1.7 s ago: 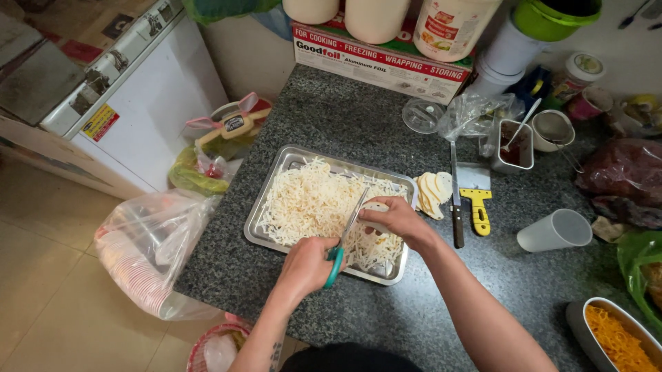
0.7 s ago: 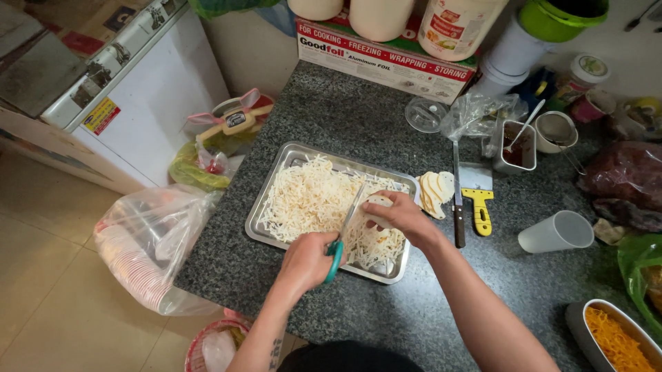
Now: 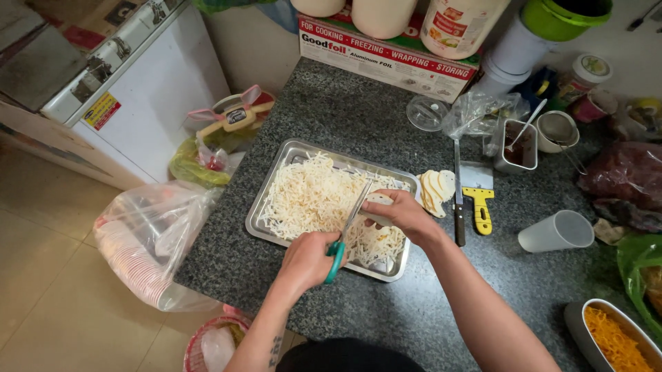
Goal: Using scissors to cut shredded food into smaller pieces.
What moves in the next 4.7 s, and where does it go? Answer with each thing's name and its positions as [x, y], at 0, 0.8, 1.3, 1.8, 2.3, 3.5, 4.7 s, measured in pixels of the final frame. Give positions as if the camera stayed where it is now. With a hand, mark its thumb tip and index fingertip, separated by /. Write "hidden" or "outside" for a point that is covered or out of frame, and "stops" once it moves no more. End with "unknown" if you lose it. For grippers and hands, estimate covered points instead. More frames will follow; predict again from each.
left hand: [349, 258]/[338, 261] [347, 259]/[338, 259] [343, 255]/[337, 253] [348, 259]/[340, 253] [348, 257]/[336, 260] [350, 258]/[342, 243] [348, 259]/[338, 257]

